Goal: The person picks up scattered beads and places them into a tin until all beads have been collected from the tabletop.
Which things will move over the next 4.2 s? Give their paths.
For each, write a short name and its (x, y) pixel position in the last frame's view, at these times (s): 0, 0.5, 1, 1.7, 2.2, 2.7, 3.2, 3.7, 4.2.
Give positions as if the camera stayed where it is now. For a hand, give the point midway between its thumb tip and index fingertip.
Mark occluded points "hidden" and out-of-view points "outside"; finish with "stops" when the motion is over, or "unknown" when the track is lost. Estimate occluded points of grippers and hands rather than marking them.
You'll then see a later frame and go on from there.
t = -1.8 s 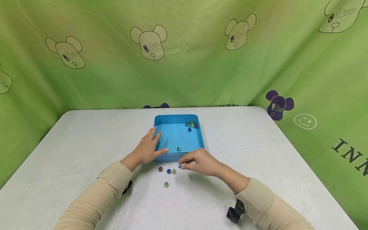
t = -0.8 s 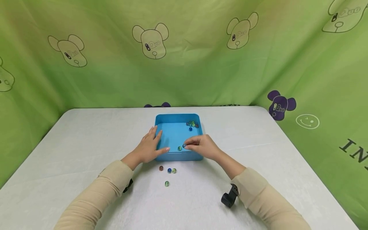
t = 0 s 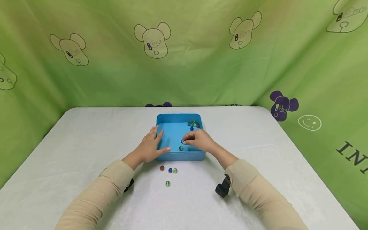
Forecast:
right hand: (192, 142) (190, 141) (191, 142) (191, 140) (194, 138) (197, 141) (196, 149) (192, 159) (187, 172)

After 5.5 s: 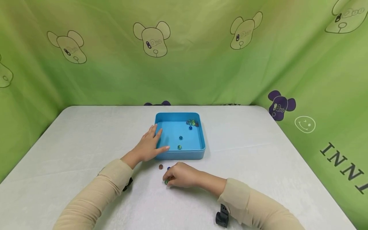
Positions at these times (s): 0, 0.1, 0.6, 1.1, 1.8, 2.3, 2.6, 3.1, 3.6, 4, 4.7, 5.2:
green glass bead: (166, 182) (166, 182) (166, 182) (170, 174) (185, 157) (189, 148) (189, 143) (186, 139) (185, 140) (185, 141) (186, 142) (189, 141)
right hand: (175, 184) (175, 185) (175, 184) (178, 174) (193, 157) (198, 148) (199, 143) (195, 139) (194, 139) (193, 141) (192, 140) (195, 139)

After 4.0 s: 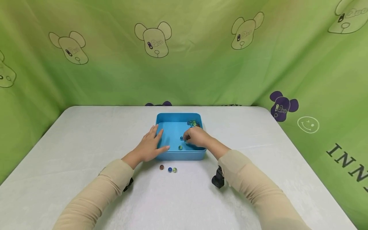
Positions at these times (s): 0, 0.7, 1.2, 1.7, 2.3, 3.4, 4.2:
right hand: (194, 142) (194, 141) (197, 139) (201, 144) (199, 156) (188, 172) (184, 172)

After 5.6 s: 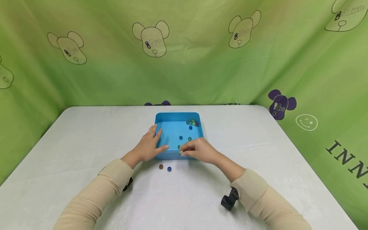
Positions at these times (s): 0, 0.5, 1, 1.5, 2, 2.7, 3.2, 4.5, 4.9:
yellow-green glass bead: (181, 152) (183, 141) (181, 138) (179, 139) (177, 141) stops
right hand: (190, 153) (193, 141) (191, 138) (187, 139) (185, 141) (188, 137) (195, 138) (185, 163) (182, 167)

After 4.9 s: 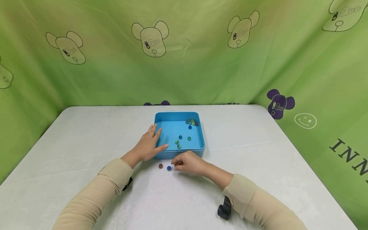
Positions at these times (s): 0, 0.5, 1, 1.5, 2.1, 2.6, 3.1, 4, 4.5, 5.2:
dark blue glass bead: (169, 168) (169, 168) (168, 168) (169, 167) (173, 166) (178, 158) (181, 151) (184, 139) stops
right hand: (183, 167) (179, 169) (177, 169) (177, 168) (182, 167) (187, 159) (190, 151) (193, 139) (191, 137) (191, 140)

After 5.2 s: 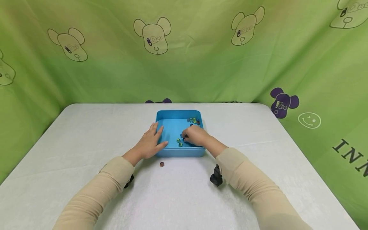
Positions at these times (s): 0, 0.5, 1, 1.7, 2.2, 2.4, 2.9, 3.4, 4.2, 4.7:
reddish-brown glass bead: (162, 164) (162, 164) (162, 164) (162, 164) (162, 164) (162, 164) (162, 164) (162, 164) (164, 164) (172, 159)
right hand: (192, 139) (194, 135) (199, 137) (198, 153) (189, 163) (185, 164) (175, 165) (171, 166) (173, 165) (182, 161)

